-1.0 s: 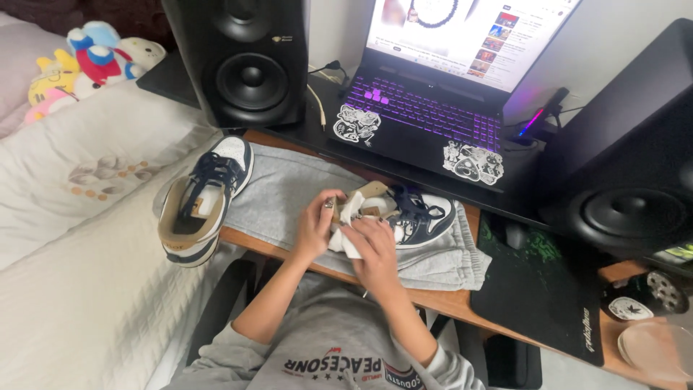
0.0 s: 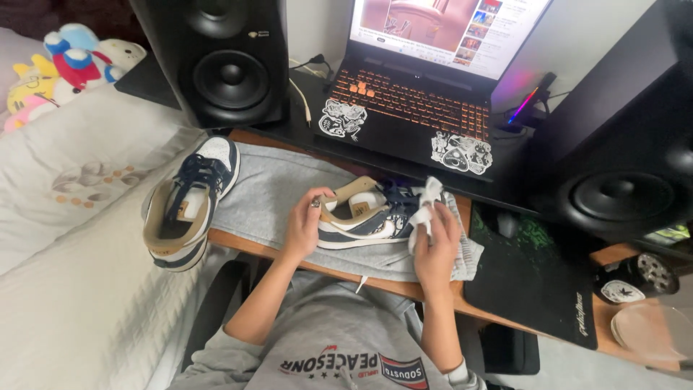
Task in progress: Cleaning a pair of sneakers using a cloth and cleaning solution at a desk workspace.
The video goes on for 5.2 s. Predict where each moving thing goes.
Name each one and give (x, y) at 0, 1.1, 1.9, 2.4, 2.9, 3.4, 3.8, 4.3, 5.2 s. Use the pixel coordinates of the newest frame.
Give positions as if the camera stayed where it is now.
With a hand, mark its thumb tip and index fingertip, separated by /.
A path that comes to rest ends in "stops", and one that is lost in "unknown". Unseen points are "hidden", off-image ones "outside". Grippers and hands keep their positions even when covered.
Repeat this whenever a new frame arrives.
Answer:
white cleaning cloth: (426, 210) (429, 211) (422, 230) (363, 238) (323, 245) (305, 241) (315, 257) (336, 226) (325, 204)
left hand: (317, 201)/(333, 195) (348, 240)/(331, 193) (346, 238)/(331, 193) (346, 241)/(331, 192) (341, 253)/(339, 195) (323, 260)/(331, 195) (305, 235)/(320, 197) (337, 258)/(335, 238) (319, 235)/(321, 201)
right hand: (423, 225)/(427, 208) (434, 225)/(430, 205) (431, 233)/(428, 222) (372, 256)/(367, 242) (332, 263)/(326, 250) (307, 248)/(304, 234) (319, 263)/(314, 254) (334, 257)/(342, 219) (332, 245)/(334, 229)

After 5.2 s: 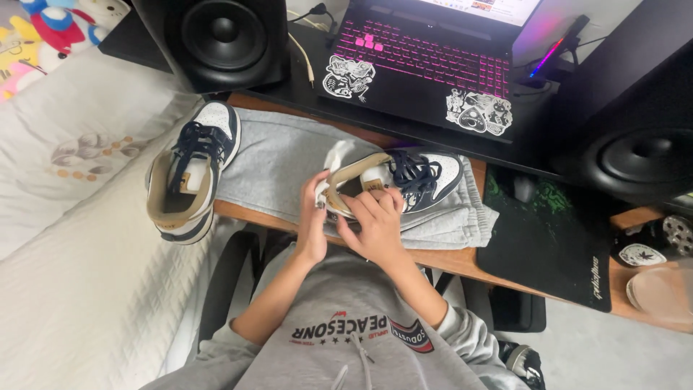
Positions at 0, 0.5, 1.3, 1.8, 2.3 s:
navy and white sneaker: (396, 184) (404, 197) (411, 206) stops
white cleaning cloth: (330, 173) (360, 182) (373, 203) (382, 199) (388, 194)
left hand: (324, 206)/(326, 170) (334, 201)/(355, 181) (353, 218)/(374, 201) (357, 227)/(379, 203) (378, 204)/(401, 184)
right hand: (338, 216)/(340, 200) (349, 243)/(349, 229) (358, 255)/(356, 249) stops

